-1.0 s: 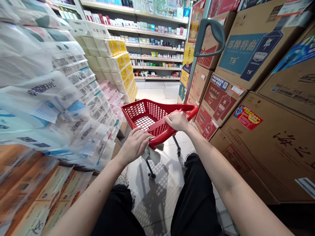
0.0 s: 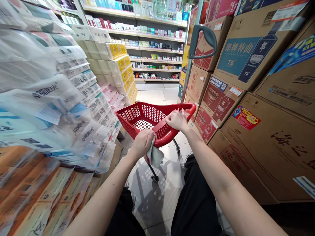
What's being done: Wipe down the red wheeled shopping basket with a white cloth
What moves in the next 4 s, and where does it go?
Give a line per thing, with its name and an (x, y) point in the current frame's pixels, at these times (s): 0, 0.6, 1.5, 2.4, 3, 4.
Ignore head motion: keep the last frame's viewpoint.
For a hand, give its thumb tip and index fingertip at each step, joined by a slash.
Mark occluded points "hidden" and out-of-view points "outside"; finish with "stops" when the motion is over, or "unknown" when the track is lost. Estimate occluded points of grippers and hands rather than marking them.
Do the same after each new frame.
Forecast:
white cloth: (155, 154) (162, 155) hidden (157, 137) (159, 134) (164, 139)
left hand: (153, 133)/(154, 140) (164, 143)/(163, 140) unknown
right hand: (167, 118)/(170, 122) (171, 118)/(172, 119) (170, 116)/(172, 118) (169, 117)/(171, 120) (169, 115)/(171, 119) (173, 115)/(174, 115)

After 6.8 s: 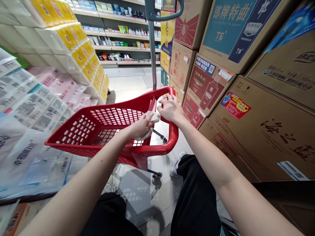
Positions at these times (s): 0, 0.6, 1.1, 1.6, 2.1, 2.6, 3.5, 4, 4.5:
red wheeled shopping basket: (118, 130) (111, 133) (113, 134) (114, 134) (113, 135) (113, 136) (112, 138) (117, 135) (115, 134)
white cloth: (150, 125) (126, 145) (143, 149) (145, 148) (125, 149) (143, 150) (138, 150) (140, 145) (134, 147)
left hand: (154, 124)/(154, 115) (121, 147)/(126, 130) (139, 153)/(144, 145) (143, 155)/(144, 142) (124, 153)/(130, 144) (144, 157)/(142, 145) (137, 157)/(137, 144) (141, 154)/(139, 139) (131, 154)/(135, 140)
right hand: (159, 106)/(160, 103) (156, 105)/(156, 104) (157, 106)/(157, 104) (157, 107)/(158, 104) (159, 108)/(159, 106) (159, 121)/(159, 112) (160, 121)/(158, 114) (161, 117)/(159, 112) (159, 118)/(157, 113)

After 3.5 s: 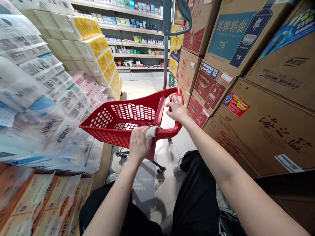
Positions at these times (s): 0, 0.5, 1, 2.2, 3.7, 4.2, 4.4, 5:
white cloth: (151, 132) (153, 129) (148, 130) (141, 131) (164, 130) (159, 132) (142, 133) (142, 132)
left hand: (151, 137)/(150, 128) (153, 135)/(152, 124) (146, 135)/(149, 125) (138, 135)/(142, 126) (163, 135)/(165, 124) (158, 136)/(157, 125) (142, 135)/(143, 127) (143, 135)/(144, 130)
right hand: (168, 112)/(167, 107) (169, 110)/(168, 105) (168, 109)/(166, 107) (169, 110)/(169, 107) (175, 109)/(172, 105) stops

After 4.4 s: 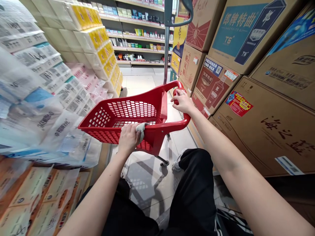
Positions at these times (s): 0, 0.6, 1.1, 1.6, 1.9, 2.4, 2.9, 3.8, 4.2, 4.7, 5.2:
white cloth: (141, 130) (140, 129) (142, 126) (135, 126) (137, 126) (140, 128) (153, 125) (145, 126) (143, 126) (129, 128) (128, 129)
left hand: (141, 132)/(142, 124) (142, 131)/(143, 126) (141, 128)/(141, 128) (135, 127)/(134, 128) (139, 129)/(138, 125) (141, 130)/(142, 124) (152, 128)/(153, 124) (142, 129)/(143, 126) (140, 130)/(142, 125) (128, 131)/(128, 128) (127, 131)/(127, 128)
right hand: (174, 105)/(172, 102) (174, 106)/(172, 102) (168, 106)/(169, 103) (161, 117)/(170, 119) (160, 118)/(170, 119) (160, 122)/(170, 120) (162, 126)/(170, 121) (160, 123)/(169, 120) (160, 121)/(169, 120) (163, 120)/(172, 118) (166, 114)/(174, 115)

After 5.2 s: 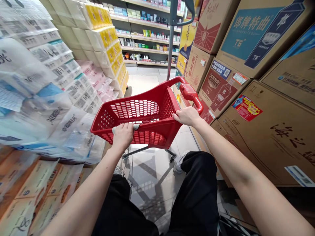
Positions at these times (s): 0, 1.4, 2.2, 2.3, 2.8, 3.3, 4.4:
red wheeled shopping basket: (144, 118) (148, 119) (151, 121) (152, 121) (156, 121) stops
white cloth: (134, 127) (127, 132) (133, 135) (136, 135) (130, 141) (148, 134) (143, 141)
left hand: (133, 129)/(133, 127) (126, 136)/(127, 133) (132, 138)/(132, 136) (135, 138)/(134, 137) (131, 144)/(131, 140) (148, 135)/(146, 136) (149, 127)/(148, 132)
right hand: (174, 114)/(181, 116) (172, 115)/(176, 117) (170, 118)/(174, 121) (167, 120)/(171, 123) stops

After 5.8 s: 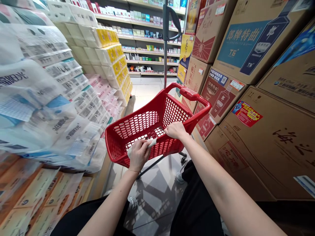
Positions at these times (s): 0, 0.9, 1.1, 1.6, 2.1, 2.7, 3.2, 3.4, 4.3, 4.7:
white cloth: (152, 143) (146, 148) (148, 151) (141, 153) (138, 137) (139, 140) (130, 151) (129, 151) (117, 160) (116, 163)
left hand: (150, 147)/(151, 143) (146, 146)/(145, 145) (146, 147)/(145, 144) (138, 151)/(141, 146) (139, 141)/(139, 132) (137, 145)/(140, 136) (123, 149)/(129, 142) (125, 147)/(129, 141) (114, 155)/(119, 151) (113, 159)/(117, 154)
right hand: (166, 128)/(170, 130) (155, 129)/(158, 133) (155, 130)/(158, 133) (155, 130)/(158, 134) (155, 130)/(159, 134) (156, 131)/(160, 134) (159, 129)/(164, 133) stops

